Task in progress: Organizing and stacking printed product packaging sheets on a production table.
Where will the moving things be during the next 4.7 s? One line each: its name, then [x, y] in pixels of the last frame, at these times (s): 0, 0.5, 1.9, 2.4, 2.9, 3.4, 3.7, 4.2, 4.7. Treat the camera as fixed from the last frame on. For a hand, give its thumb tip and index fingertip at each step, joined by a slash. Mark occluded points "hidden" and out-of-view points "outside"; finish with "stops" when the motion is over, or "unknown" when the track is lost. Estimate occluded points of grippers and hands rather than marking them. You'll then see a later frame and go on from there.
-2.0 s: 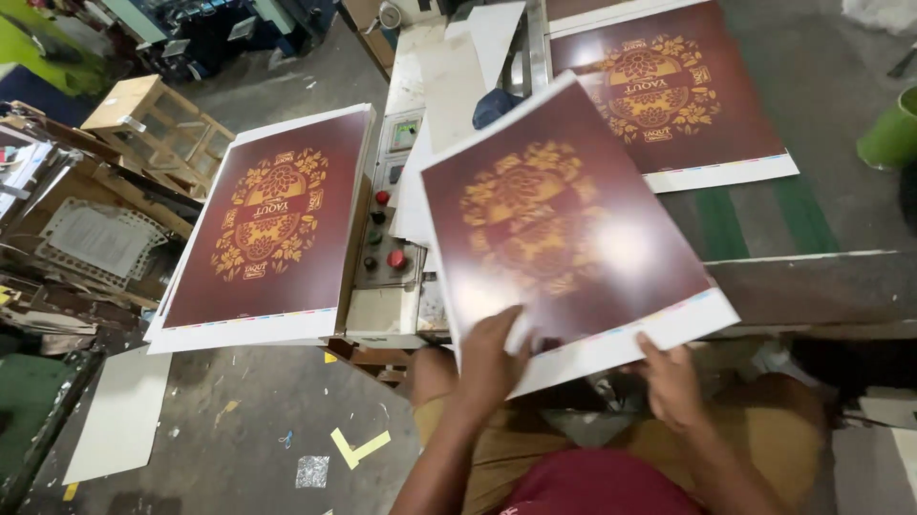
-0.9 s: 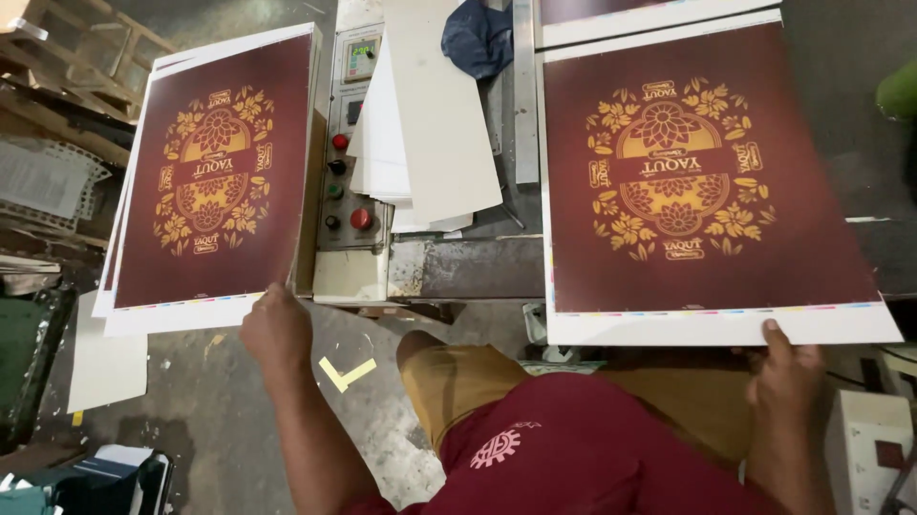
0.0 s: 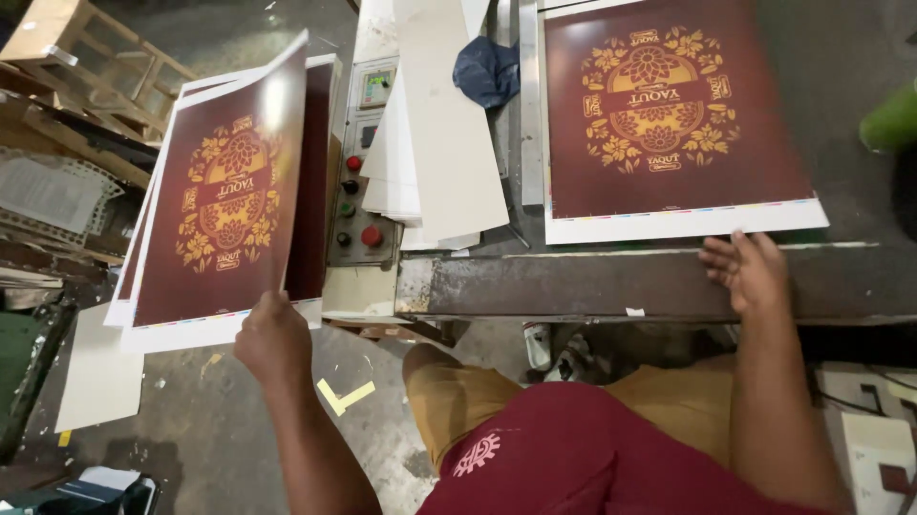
maroon and gold printed sheet: [659, 100] [646, 58] hidden hidden hidden hidden hidden hidden hidden
maroon and gold printed sheet: [232, 193] [398, 192] [677, 174] [663, 120] [672, 45] [672, 45] [672, 45] hidden hidden
maroon and gold printed sheet: hidden [238, 205] [308, 192] [315, 196] [413, 182] [514, 175] [574, 169] [687, 169] [680, 176]
maroon and gold printed sheet: hidden hidden [234, 171] [234, 171] [234, 171] [234, 171] [234, 171] [234, 171] [253, 169]
left hand: [284, 293]/[282, 308] [532, 260]/[527, 261] [386, 261]/[379, 277] [401, 268]/[396, 278] [506, 264]/[505, 255] [571, 294]/[560, 260] [364, 274]/[344, 252] [299, 302]/[260, 298] [252, 269]/[249, 287]
right hand: [735, 232]/[735, 228] [569, 314]/[567, 285] [781, 328]/[785, 316] [751, 250]/[748, 244] [619, 300]/[615, 282] [611, 307]/[605, 302] [697, 300]/[695, 286] [792, 331]/[794, 317] [773, 333]/[773, 324]

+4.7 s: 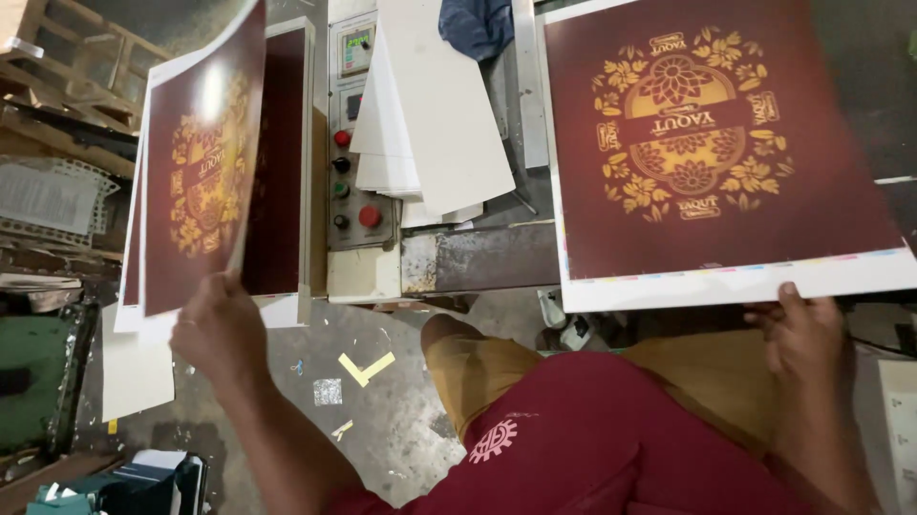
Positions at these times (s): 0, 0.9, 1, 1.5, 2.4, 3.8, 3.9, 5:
maroon and gold printed sheet: [685, 126] outside outside outside hidden hidden hidden hidden
maroon and gold printed sheet: [205, 172] [382, 190] [414, 181] [500, 156] [696, 142] [631, 6] stops
maroon and gold printed sheet: [279, 172] [279, 172] [279, 172] [279, 172] [197, 168] [442, 194] [463, 185] [678, 150]
left hand: [232, 274]/[232, 292] [518, 260]/[511, 253] [547, 250]/[540, 245] [466, 254]/[452, 228] [255, 303]/[250, 313] [570, 276]/[558, 246] [516, 266]/[501, 237] [206, 287]/[217, 311]
right hand: [787, 282]/[786, 272] [608, 272]/[604, 247] [582, 292]/[576, 261] [643, 269]/[638, 263] [823, 295]/[835, 275] [600, 282]/[592, 275] [621, 278]/[614, 271] [828, 298]/[839, 282]

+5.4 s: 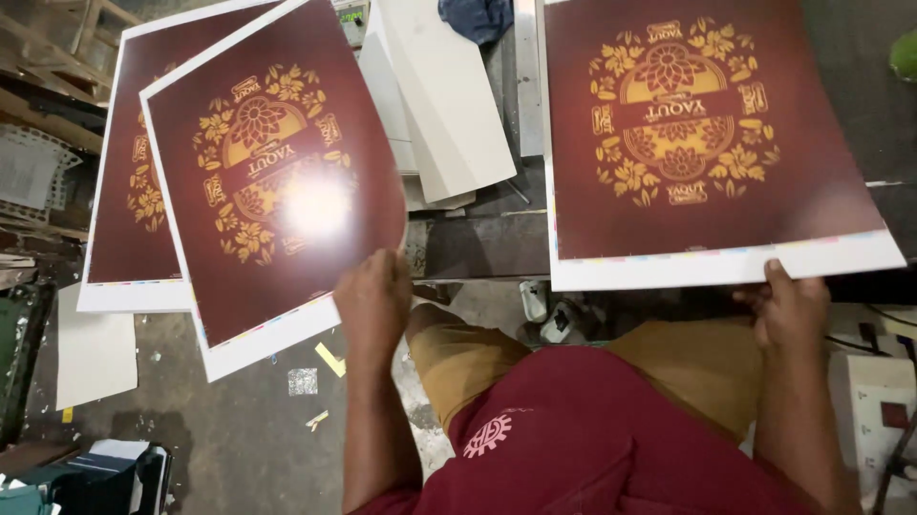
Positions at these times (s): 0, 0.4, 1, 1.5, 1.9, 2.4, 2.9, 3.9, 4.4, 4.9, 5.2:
maroon and gold printed sheet: [676, 114] [662, 69] [525, 4] [525, 4] [525, 4] [525, 4] [525, 4] [525, 4] [525, 4] hidden hidden
maroon and gold printed sheet: [272, 160] [262, 170] [412, 194] [561, 152] [656, 147] [679, 138] [662, 86] [311, 12] stops
maroon and gold printed sheet: [136, 164] [136, 164] [136, 164] [136, 164] [137, 155] [205, 137] [259, 187] [504, 156] [566, 149] [630, 141] [669, 136]
left hand: [397, 252]/[389, 273] [408, 257]/[398, 273] [599, 270]/[580, 260] [284, 261]/[237, 257] [253, 269]/[238, 279] [304, 231]/[300, 253] [407, 257]/[396, 274] [458, 243]/[430, 216] [237, 214]/[168, 213] [289, 257]/[244, 247] [280, 270]/[260, 274]
right hand: [772, 260]/[774, 252] [763, 233]/[766, 223] [594, 287]/[590, 274] [731, 268]/[741, 240] [833, 284]/[826, 268] [814, 302]/[832, 279] [769, 221]/[774, 206] [660, 252]/[657, 243] unknown

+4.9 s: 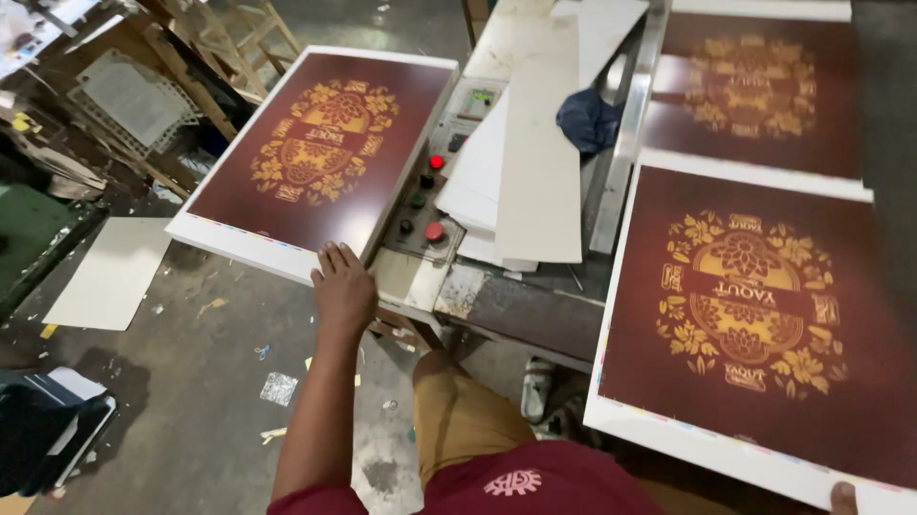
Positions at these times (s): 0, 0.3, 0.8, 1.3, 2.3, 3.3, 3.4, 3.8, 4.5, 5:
maroon and gold printed sheet: [707, 283] [745, 293] [757, 245] [766, 198] hidden hidden hidden hidden hidden hidden
maroon and gold printed sheet: [324, 140] [324, 140] [367, 155] [446, 194] [712, 275] [761, 242] [763, 230] [786, 186] stops
maroon and gold printed sheet: hidden hidden hidden [330, 162] [330, 162] [330, 162] [330, 162] [378, 144] [534, 198] [571, 245]
left hand: [370, 268]/[337, 245] [361, 276]/[341, 272] [330, 260]/[324, 275] [461, 305]/[459, 305] [418, 223]/[406, 223] [376, 272]/[339, 256] [368, 282]/[329, 268] [345, 279]/[327, 285] [523, 316]/[526, 309] [570, 333]/[563, 325]

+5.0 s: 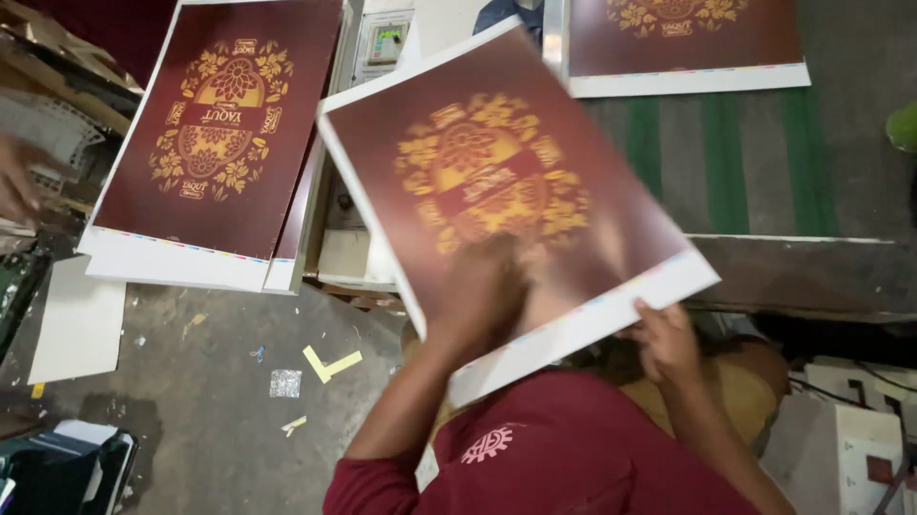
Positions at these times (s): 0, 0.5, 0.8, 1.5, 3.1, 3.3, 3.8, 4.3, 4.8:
maroon and gold printed sheet: [490, 179] [668, 187] [687, 150] [695, 57] outside outside outside outside hidden
maroon and gold printed sheet: [218, 119] [218, 119] [197, 101] [220, 103] [700, 197] [692, 154] [706, 100] outside outside
maroon and gold printed sheet: hidden hidden hidden hidden [219, 133] [214, 119] [258, 135] [379, 208] [700, 106]
left hand: [520, 268]/[512, 261] [313, 273]/[244, 264] [267, 267]/[275, 271] [284, 247]/[283, 261] [256, 255]/[252, 273] [298, 254]/[294, 266] [312, 255]/[306, 272] [560, 254]/[541, 266] [414, 252]/[416, 236]
right hand: [640, 303]/[636, 293] [745, 312]/[754, 292] [783, 324]/[797, 303] [771, 193]/[768, 188] [821, 335]/[821, 316] [766, 320]/[769, 308] [765, 234]/[766, 227] [572, 312]/[571, 288] [685, 293]/[687, 281]

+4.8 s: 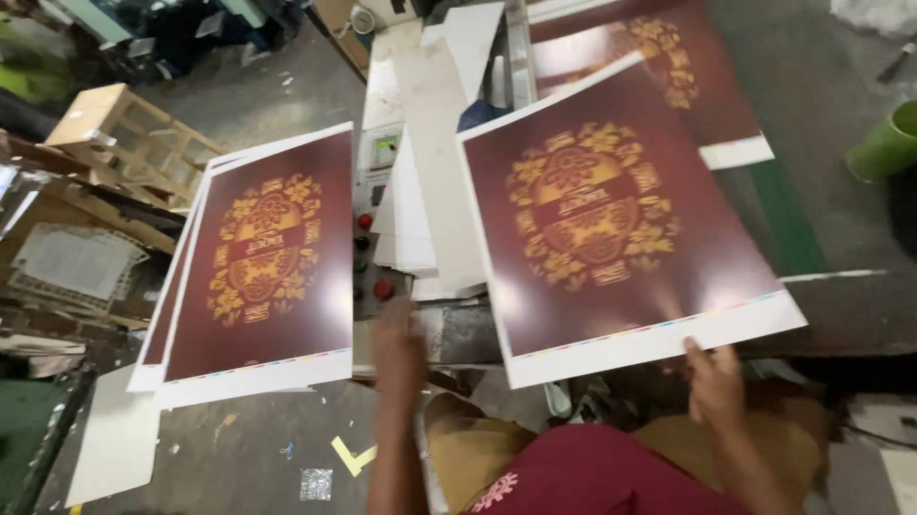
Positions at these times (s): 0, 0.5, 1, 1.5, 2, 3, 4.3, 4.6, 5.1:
maroon and gold printed sheet: [590, 205] [659, 215] [651, 196] [605, 153] [605, 153] [605, 153] hidden hidden hidden
maroon and gold printed sheet: [262, 250] [272, 227] [333, 236] [358, 263] [478, 252] [672, 238] [616, 134] stops
maroon and gold printed sheet: hidden hidden [227, 235] [227, 235] [227, 235] [269, 224] [472, 252] [521, 251] [643, 227]
left hand: [419, 327]/[419, 312] [323, 356]/[323, 366] [418, 316]/[413, 331] [487, 321]/[481, 329] [558, 331]/[551, 311] [327, 319]/[325, 337] [609, 343]/[589, 342] [475, 320]/[469, 301] [319, 341]/[273, 338]
right hand: [683, 341]/[683, 330] [811, 386]/[816, 370] [762, 341]/[770, 326] [701, 343]/[703, 326] [627, 355]/[621, 347] [820, 406]/[824, 390] [589, 394]/[587, 362] [660, 355]/[653, 342] [801, 366]/[795, 355]

